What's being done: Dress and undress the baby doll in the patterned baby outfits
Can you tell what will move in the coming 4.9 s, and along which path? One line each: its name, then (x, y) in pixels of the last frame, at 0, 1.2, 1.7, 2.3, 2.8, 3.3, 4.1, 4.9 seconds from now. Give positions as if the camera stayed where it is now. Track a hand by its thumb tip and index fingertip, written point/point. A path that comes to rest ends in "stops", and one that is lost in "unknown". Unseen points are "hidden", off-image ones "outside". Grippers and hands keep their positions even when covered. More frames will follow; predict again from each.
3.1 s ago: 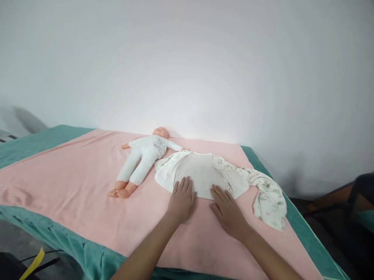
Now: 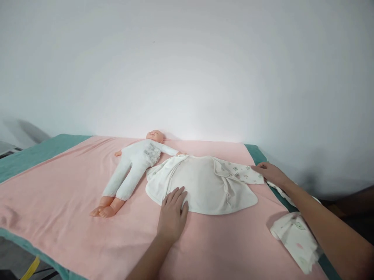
left hand: (184, 202)/(188, 192) (184, 201)/(188, 192) (184, 201)/(188, 192) (183, 201)/(188, 195) (193, 170)/(191, 162) (186, 162)/(187, 154) (190, 167)/(186, 158) (189, 181)/(187, 170)
right hand: (252, 168)/(260, 173) (236, 162)/(236, 160) (220, 182)/(223, 187) (212, 196)/(219, 205) (202, 164)/(213, 160) (205, 159)/(211, 154) (202, 166)/(211, 160) (200, 180)/(210, 171)

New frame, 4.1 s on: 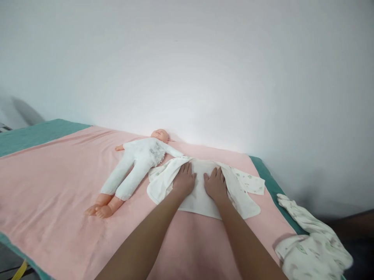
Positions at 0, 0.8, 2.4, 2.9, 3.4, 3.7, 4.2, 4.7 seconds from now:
baby doll with white cloth body: (142, 156) (142, 156) (136, 147) (197, 166) (213, 179) (211, 179) (213, 181) (215, 183)
patterned baby shirt: (200, 185) (199, 184) (199, 184) (199, 184) (199, 184) (199, 184) (191, 190) (191, 192)
left hand: (195, 173)/(191, 163) (193, 187)/(191, 175) (125, 144)/(134, 151) (182, 168)/(187, 167) (202, 182)/(205, 182) (181, 172)/(181, 167) (172, 168)/(173, 170) (164, 167)/(167, 170)
right hand: (207, 173)/(216, 167) (205, 187)/(215, 179) unknown

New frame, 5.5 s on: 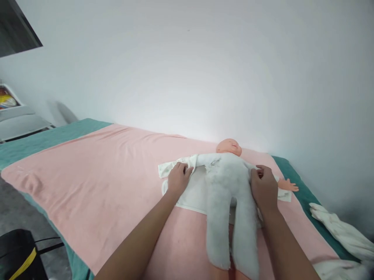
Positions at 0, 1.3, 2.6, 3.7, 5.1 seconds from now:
baby doll with white cloth body: (231, 185) (215, 193) (212, 178) (214, 180) (214, 185)
patterned baby shirt: (198, 188) (209, 167) hidden (199, 167) (205, 177)
left hand: (190, 167)/(188, 170) (228, 166)/(227, 166) unknown
right hand: (253, 168)/(254, 165) (230, 165)/(235, 163) (230, 166)/(233, 161) (228, 166)/(232, 162) (267, 184)/(273, 191)

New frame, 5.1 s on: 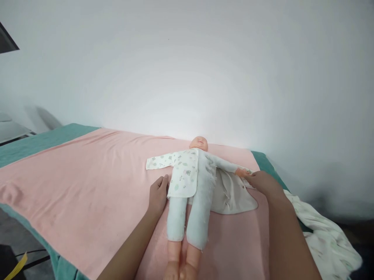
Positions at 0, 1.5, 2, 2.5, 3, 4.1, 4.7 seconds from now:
patterned baby shirt: (190, 173) (189, 168) (221, 178) (213, 159) (190, 171) stops
left hand: (167, 176)/(163, 189) (241, 171)/(242, 166) (229, 169)/(232, 165) unknown
right hand: (244, 175)/(250, 181) (244, 180)/(247, 185) (272, 154)/(268, 159) (210, 154)/(207, 150) (193, 168)/(189, 165) (194, 166)/(192, 162) (192, 168)/(195, 156)

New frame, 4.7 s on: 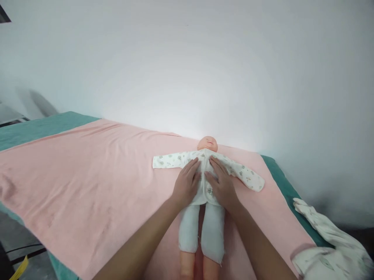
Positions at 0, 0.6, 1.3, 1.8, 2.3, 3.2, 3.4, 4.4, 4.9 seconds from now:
baby doll with white cloth body: (205, 188) (205, 188) (205, 188) (205, 188) (211, 183) stops
patterned baby shirt: (204, 175) (205, 175) (207, 176) (207, 176) (210, 171) stops
left hand: (199, 171)/(201, 161) (180, 194)/(184, 186) (173, 201)/(173, 201) (175, 186)/(178, 180) (192, 153)/(199, 155) (161, 150)/(164, 148) (158, 151)/(160, 149) (176, 154)/(176, 148) (183, 158)/(176, 148)
right hand: (208, 171)/(209, 158) (229, 204)/(232, 185) (236, 206)/(233, 194) (244, 208)/(241, 189) unknown

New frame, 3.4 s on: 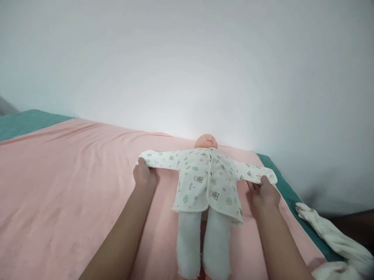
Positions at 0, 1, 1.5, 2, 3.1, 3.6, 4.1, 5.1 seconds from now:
left hand: (142, 157)/(145, 155) (164, 160)/(165, 152) (173, 164)/(164, 152) (171, 159)/(167, 151) (188, 169)/(190, 159) (202, 224)/(203, 186) (186, 201)/(194, 195) (145, 180)/(146, 191)
right hand: (262, 176)/(263, 174) (256, 172)/(259, 163) (245, 167)/(241, 174) (241, 164)/(238, 161) (204, 176)/(209, 154) (206, 217)/(213, 184) (219, 207)/(212, 197) (283, 202)/(290, 224)

